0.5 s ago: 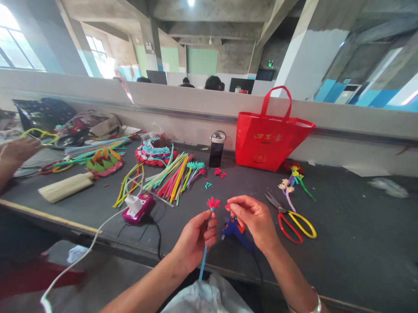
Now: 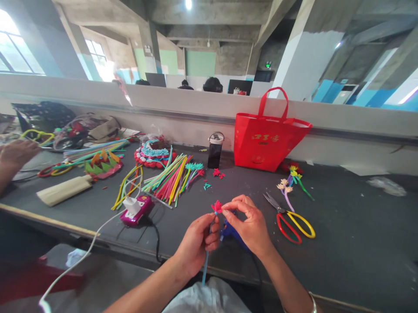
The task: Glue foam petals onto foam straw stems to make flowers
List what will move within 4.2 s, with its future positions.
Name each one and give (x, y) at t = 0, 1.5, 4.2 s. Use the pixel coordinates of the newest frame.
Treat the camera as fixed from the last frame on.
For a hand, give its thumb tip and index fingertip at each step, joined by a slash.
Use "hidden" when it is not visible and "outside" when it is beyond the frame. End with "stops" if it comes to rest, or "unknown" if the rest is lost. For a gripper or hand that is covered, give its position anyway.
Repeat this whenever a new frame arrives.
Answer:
red foam flower on a blue stem: (212, 227) (214, 227) (214, 218)
left hand: (215, 216)/(217, 224) (218, 218)/(217, 227) (217, 208)/(221, 214)

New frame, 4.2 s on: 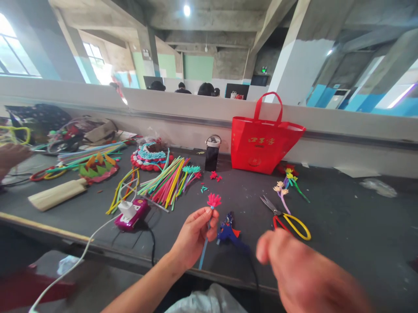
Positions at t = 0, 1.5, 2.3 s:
red foam flower on a blue stem: (210, 221) (213, 220) (199, 223)
left hand: (213, 211)/(218, 217) (213, 213)/(214, 217) (205, 208)/(208, 214)

